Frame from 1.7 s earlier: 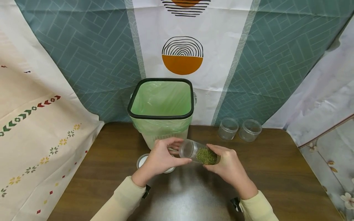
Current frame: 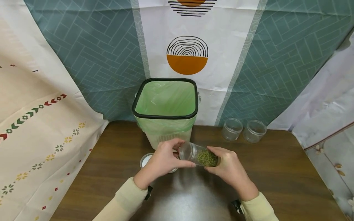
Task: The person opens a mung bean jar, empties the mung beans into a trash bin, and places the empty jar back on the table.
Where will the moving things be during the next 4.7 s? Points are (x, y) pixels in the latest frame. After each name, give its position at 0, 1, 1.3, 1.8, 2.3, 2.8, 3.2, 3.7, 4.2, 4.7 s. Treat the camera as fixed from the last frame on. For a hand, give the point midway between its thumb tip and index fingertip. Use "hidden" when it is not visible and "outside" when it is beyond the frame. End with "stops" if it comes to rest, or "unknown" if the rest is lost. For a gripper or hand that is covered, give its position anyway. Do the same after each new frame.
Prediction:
tall clear plastic jar: (201, 155) (201, 155) (201, 155) (203, 152) (203, 150) (205, 147) (207, 145) (209, 144) stops
small clear jar lid: (185, 152) (185, 152) (185, 152) (184, 149) (173, 148) (153, 150) (138, 151) (133, 155) (134, 160) (134, 162)
left hand: (189, 154) (187, 152) (188, 152) (186, 149) (172, 150) (154, 151) (138, 150) (132, 155) (131, 165) (131, 168)
right hand: (205, 158) (205, 158) (205, 158) (207, 156) (207, 155) (208, 153) (210, 151) (211, 150) stops

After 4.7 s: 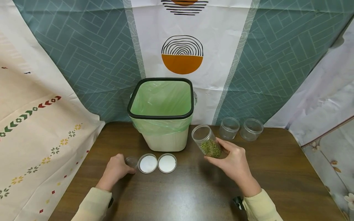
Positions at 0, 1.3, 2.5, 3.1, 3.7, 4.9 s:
tall clear plastic jar: (207, 142) (225, 115) (221, 99) (215, 94) (210, 86) (210, 72)
left hand: (128, 169) (123, 103) (130, 100) (127, 100) (125, 97) (128, 98)
right hand: (209, 148) (223, 126) (220, 109) (220, 98) (219, 86) (220, 69)

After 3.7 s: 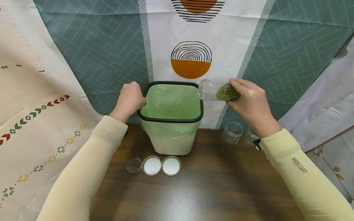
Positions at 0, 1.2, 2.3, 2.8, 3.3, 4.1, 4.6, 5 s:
tall clear plastic jar: (219, 91) (219, 77) (215, 74) stops
right hand: (228, 91) (230, 75) (225, 70) stops

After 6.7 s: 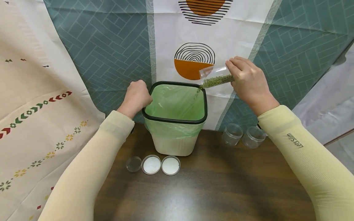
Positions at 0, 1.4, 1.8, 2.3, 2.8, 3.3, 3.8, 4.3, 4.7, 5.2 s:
tall clear plastic jar: (216, 76) (218, 74) (217, 74) (215, 73) (214, 74) (212, 75) (209, 78) (207, 80) (210, 82) (227, 93)
right hand: (229, 68) (230, 66) (229, 65) (227, 62) (225, 61) (221, 61) (217, 65) (216, 68) (220, 72) (229, 98)

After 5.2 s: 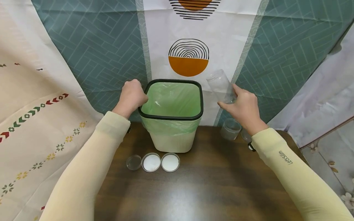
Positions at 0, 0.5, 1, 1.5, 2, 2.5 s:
tall clear plastic jar: (222, 88) (222, 106) (211, 122) (207, 127) stops
right hand: (225, 94) (221, 111) (211, 126) (207, 131) stops

